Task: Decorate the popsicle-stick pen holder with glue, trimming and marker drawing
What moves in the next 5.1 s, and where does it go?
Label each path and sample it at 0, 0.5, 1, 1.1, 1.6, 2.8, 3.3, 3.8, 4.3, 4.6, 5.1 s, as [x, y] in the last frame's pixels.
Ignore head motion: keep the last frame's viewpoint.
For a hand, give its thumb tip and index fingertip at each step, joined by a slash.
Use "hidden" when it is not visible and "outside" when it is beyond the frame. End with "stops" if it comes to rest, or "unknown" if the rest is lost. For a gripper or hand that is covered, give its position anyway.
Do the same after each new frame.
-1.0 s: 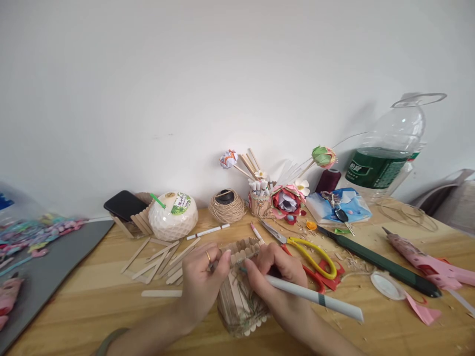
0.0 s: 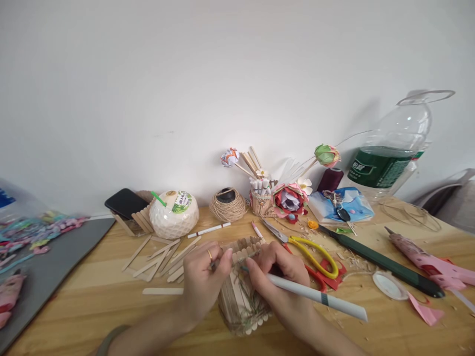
white marker pen with green tip: [307, 293] [308, 292] [308, 292] [308, 292] [309, 268] [310, 289] [311, 290] [308, 293] [310, 295] [305, 295] [304, 294]
right hand: [246, 261]/[267, 281] [249, 259]/[269, 281] [250, 259]/[271, 281] [250, 259]/[271, 281] [257, 246]/[276, 265] [255, 257]/[275, 280] [255, 258]/[277, 280] [251, 262]/[275, 284] [250, 266]/[274, 288] stops

